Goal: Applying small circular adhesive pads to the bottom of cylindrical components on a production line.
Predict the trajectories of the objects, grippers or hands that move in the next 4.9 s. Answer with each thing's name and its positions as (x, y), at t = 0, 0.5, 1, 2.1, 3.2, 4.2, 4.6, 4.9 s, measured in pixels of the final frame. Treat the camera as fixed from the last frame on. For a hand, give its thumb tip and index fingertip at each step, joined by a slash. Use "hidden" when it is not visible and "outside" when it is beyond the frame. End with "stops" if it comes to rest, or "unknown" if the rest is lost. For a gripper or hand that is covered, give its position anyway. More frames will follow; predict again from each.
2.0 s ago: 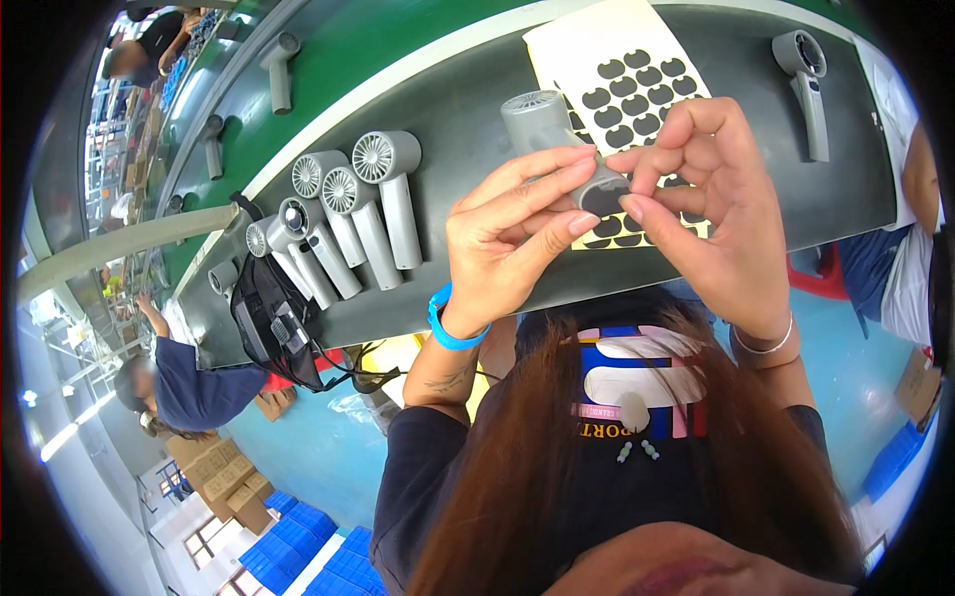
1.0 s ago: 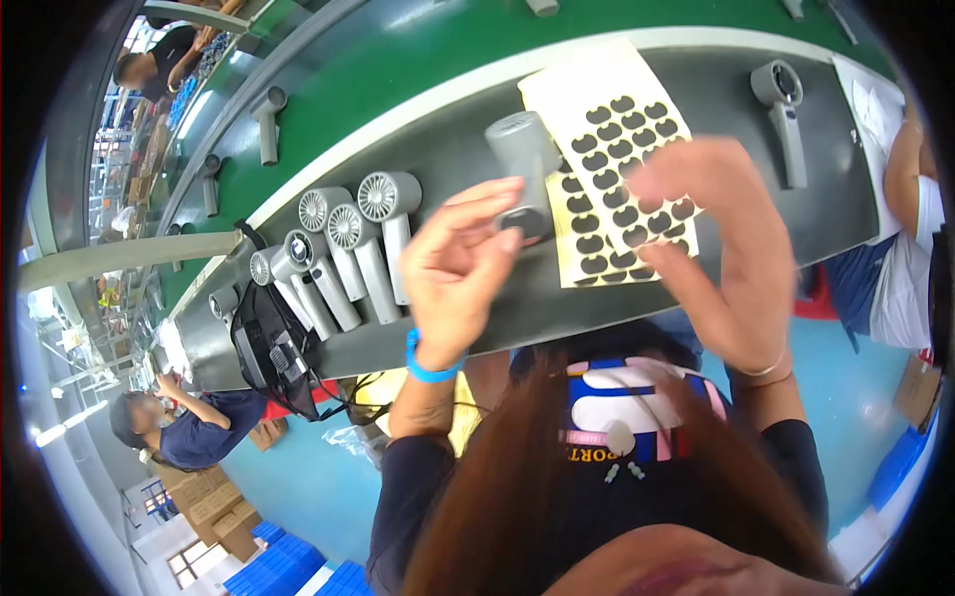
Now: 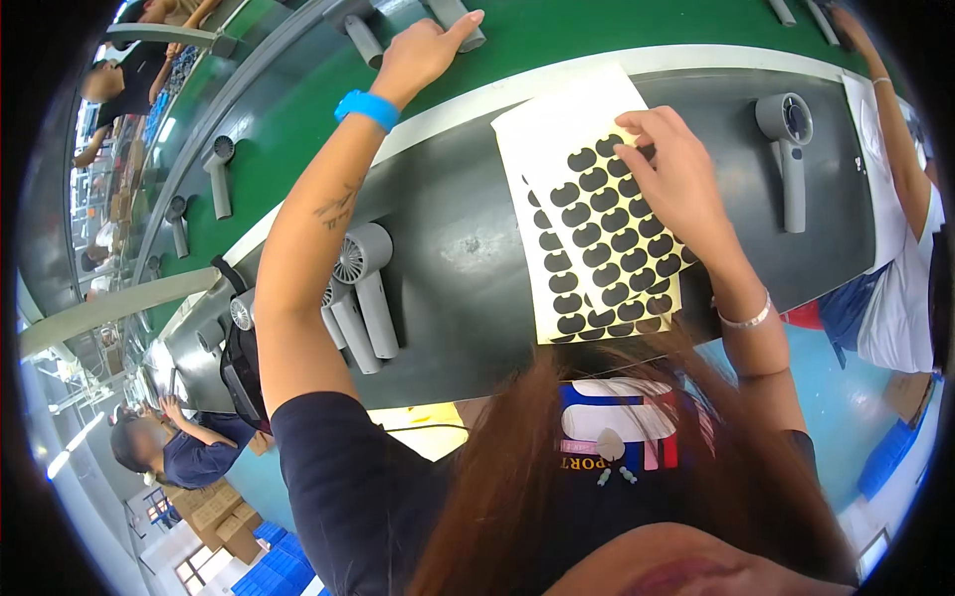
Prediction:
gray handheld fan: (454, 16) (418, 5) (450, 255) (482, 277) (487, 279) (479, 284) (374, 157) (395, 3)
black adhesive pad: hidden (621, 142) (608, 149) (526, 345) (535, 337) (508, 341) (441, 113) (418, 40)
left hand: (476, 25)/(439, 54) (356, 10)/(349, 3) (448, 285)/(397, 253) (524, 356)/(510, 306) (526, 351)/(514, 309) (500, 355)/(489, 315) (378, 206)/(369, 171) (433, 41)/(428, 25)
right hand: (624, 150)/(618, 130) (618, 143)/(623, 129) (629, 141)/(633, 135) (554, 341)/(583, 304) (558, 344)/(587, 306) (564, 320)/(574, 280) (584, 287)/(566, 229) (576, 287)/(561, 228)

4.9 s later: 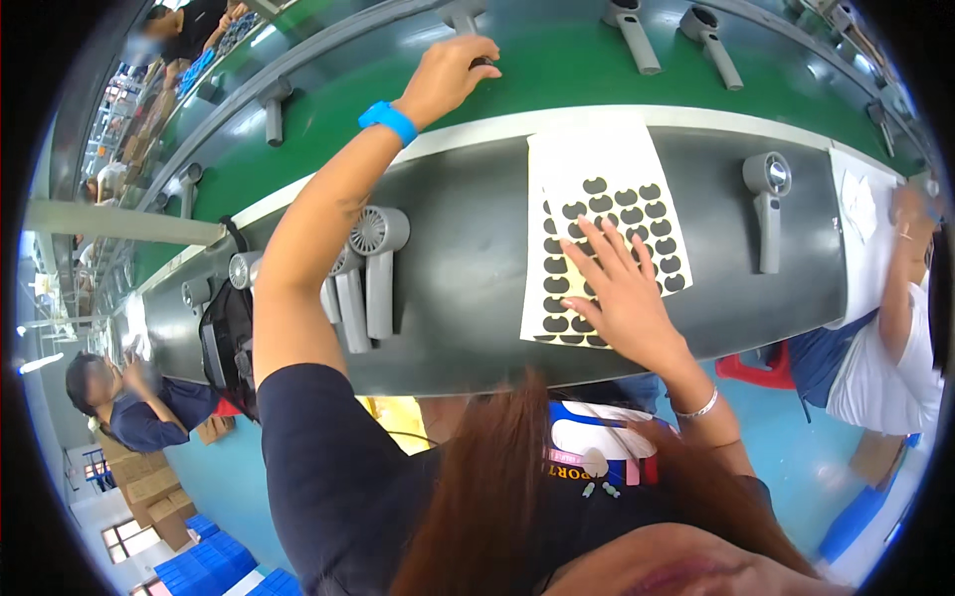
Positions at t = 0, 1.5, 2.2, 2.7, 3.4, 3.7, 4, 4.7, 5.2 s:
gray handheld fan: (467, 27) (287, 109) stops
gray handheld fan: (633, 34) (580, 27) (542, 220) (521, 256) (523, 254) (523, 253) (527, 252) stops
black adhesive pad: (595, 186) (626, 168) (630, 172) (565, 296) stops
left hand: (492, 68)/(491, 52) (599, 61)/(565, 75) (517, 229)/(514, 183) (550, 312)/(551, 255) (555, 318)/(561, 265) (554, 319)/(560, 266) (555, 319)/(562, 265) (554, 311)/(560, 271) (557, 315)/(566, 273)
right hand: (574, 300)/(569, 243) (641, 175)/(643, 170) (648, 173)/(659, 153) (594, 292)/(620, 255) (596, 295)/(621, 259) (595, 298)/(620, 262) (596, 296)/(621, 260) (594, 298)/(620, 262) (594, 297)/(620, 253)

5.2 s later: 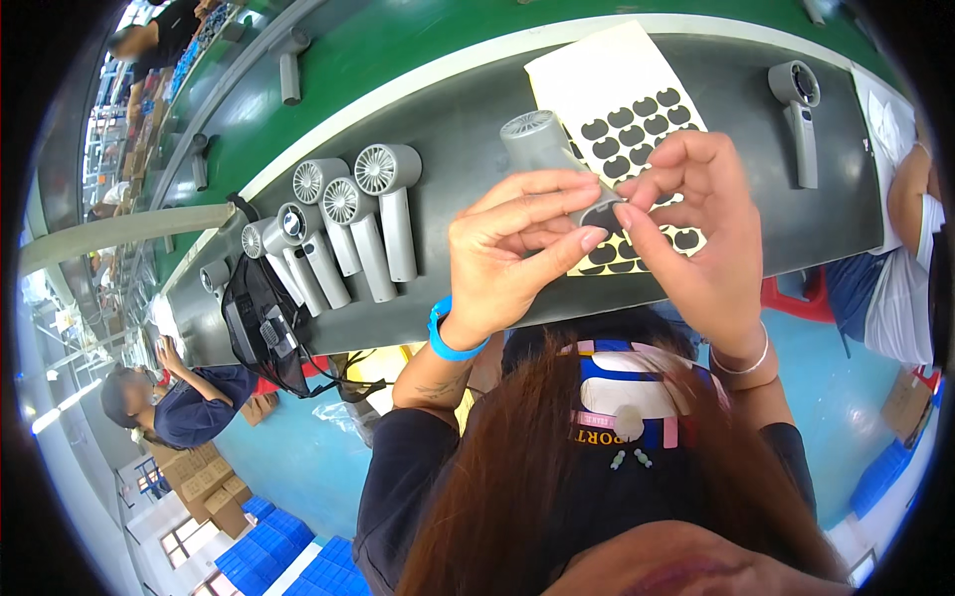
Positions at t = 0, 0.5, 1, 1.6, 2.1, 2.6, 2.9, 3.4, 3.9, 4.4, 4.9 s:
gray handheld fan: (551, 156) (399, 14) outside outside stops
gray handheld fan: outside outside outside (404, 9) (507, 18) (578, 95) (583, 102) (602, 105) (601, 104) (560, 98) (578, 129)
black adhesive pad: hidden hidden hidden (692, 113) (692, 113) (692, 113) (692, 113) (680, 123) (736, 167) (752, 187) (701, 202)
yellow backing sheets of black pads: (619, 134) (619, 134) (619, 134) (626, 142) (620, 159) (627, 172) (619, 174) stops
left hand: (589, 238)/(593, 189) (458, 75)/(446, 49) outside (418, 5)/(376, 13) (476, 39)/(466, 8) (594, 114)/(564, 68) (616, 130)/(568, 87) (616, 139)/(602, 90) (614, 151)/(615, 94) (604, 150)/(568, 103) (600, 198)/(610, 148)
right hand: (628, 214)/(652, 161) (628, 179)/(627, 122) (625, 182)/(620, 122) (679, 123)/(684, 91) (663, 126)/(671, 98) (658, 140)/(671, 115) (664, 139)/(673, 120) (668, 142)/(664, 131) (715, 168)/(737, 124) (707, 174)/(728, 142) (667, 194)/(697, 158)

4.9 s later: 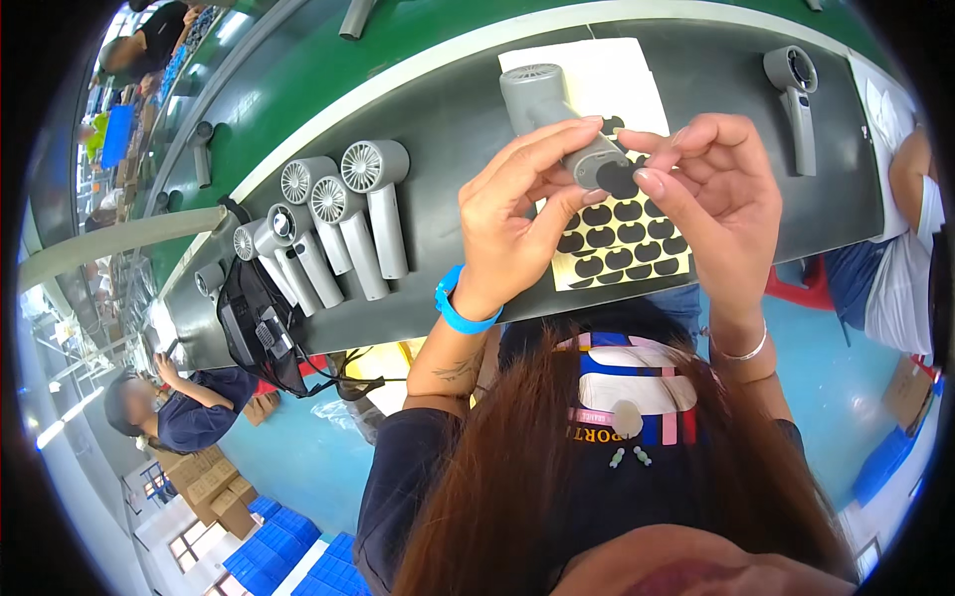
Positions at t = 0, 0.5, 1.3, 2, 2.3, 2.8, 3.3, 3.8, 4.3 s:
gray handheld fan: (555, 116) (555, 113) (553, 113) (559, 113) (563, 118) (541, 101) outside outside outside
black adhesive pad: (619, 179) (610, 163) (628, 152) (658, 160) (686, 176) (595, 134) outside hidden hidden
black adhesive pad: hidden hidden hidden hidden hidden hidden hidden (626, 119) (606, 120)
left hand: (579, 186)/(586, 134) (593, 195)/(599, 130) (587, 186)/(595, 129) (596, 188)/(603, 134) (595, 191)/(606, 140) (547, 171)/(545, 119) outside (552, 146)/(543, 79) (591, 189)/(559, 107)
right hand: (646, 179)/(676, 141) (642, 176)/(675, 133) (639, 175)/(674, 141) (643, 175)/(670, 128) (647, 173)/(683, 123) (644, 127)/(670, 78) (611, 183)/(596, 131) (627, 129)/(625, 114) (617, 116)/(620, 111)

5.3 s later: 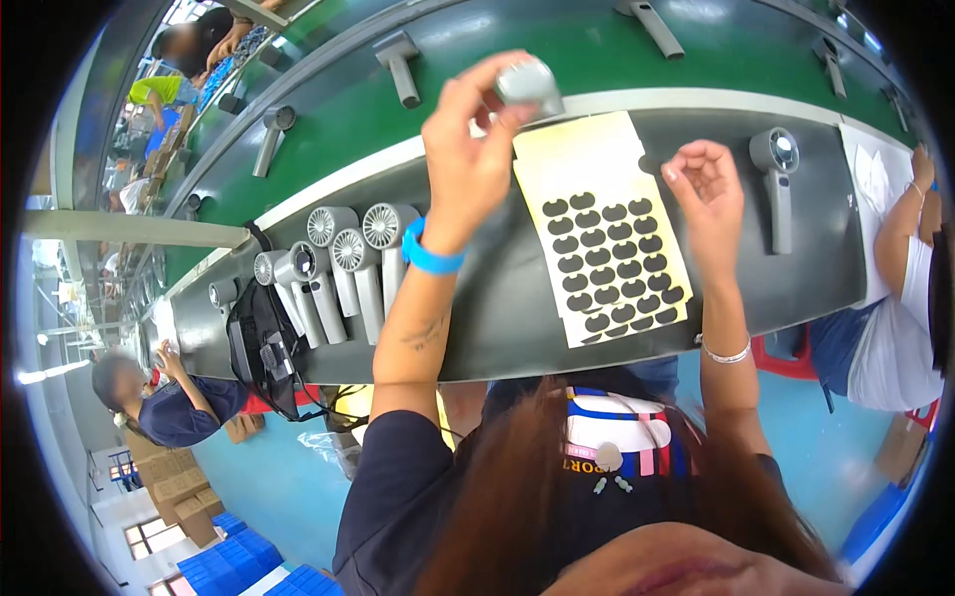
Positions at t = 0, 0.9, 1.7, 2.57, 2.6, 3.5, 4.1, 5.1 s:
gray handheld fan: (530, 89) (572, 198) (574, 197) (580, 196) (581, 197) (580, 204) (541, 96) (496, 22)
black adhesive pad: (651, 164) (610, 242) (612, 244) (614, 246) (615, 247) (612, 257) (563, 117) hidden
left hand: (524, 104)/(515, 62) (595, 257)/(608, 205) (592, 253)/(613, 212) (597, 255)/(615, 217) (598, 255)/(616, 218) (594, 262)/(614, 229) (583, 123)/(567, 101) (583, 250)/(566, 176)
right hand: (668, 169)/(681, 151) (637, 242)/(667, 210) (638, 244)/(666, 207) (638, 249)/(666, 207) (639, 249)/(668, 208) (635, 254)/(665, 210) (602, 250)/(603, 204) (605, 201)/(601, 187)

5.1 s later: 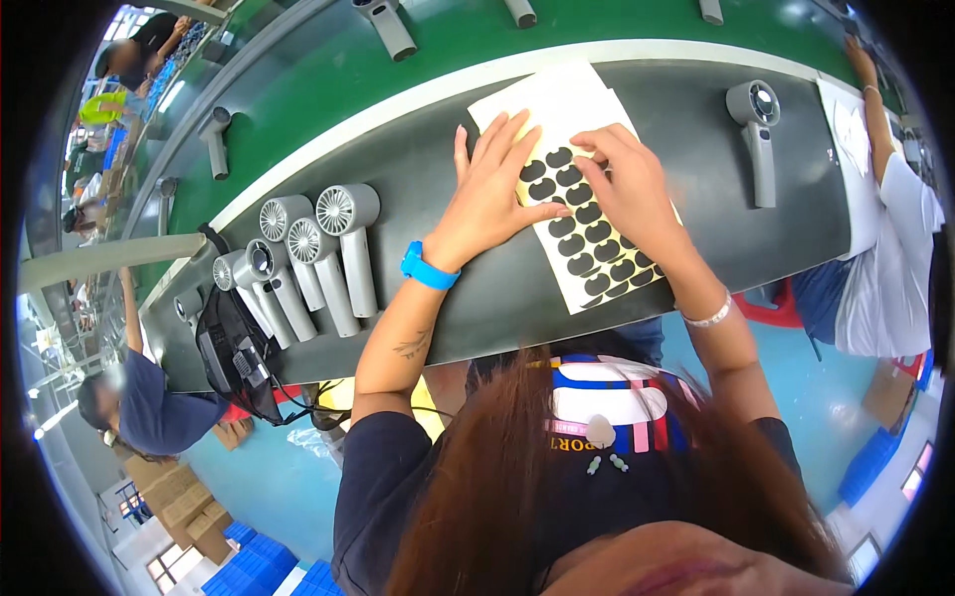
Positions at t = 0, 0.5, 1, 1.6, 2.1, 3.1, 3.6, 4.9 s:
gray handheld fan: (710, 10) (710, 10) (710, 10) (710, 10) outside (533, 100) (535, 109) (538, 101)
black adhesive pad: hidden (572, 170) (561, 157) (604, 138) (641, 123) (607, 124) (583, 157) (587, 160)
left hand: (563, 214)/(538, 135) (570, 219)/(544, 135) (371, 58)/(339, 75) outside outside (549, 167)/(555, 116) (574, 189)/(572, 126) (559, 178)/(565, 126)
right hand: (584, 160)/(578, 145) (583, 163)/(585, 154) (573, 155)/(578, 150) (619, 141)/(621, 136) (654, 130)/(660, 129) (639, 153)/(671, 113) (612, 158)/(641, 116) (617, 159)/(650, 110)

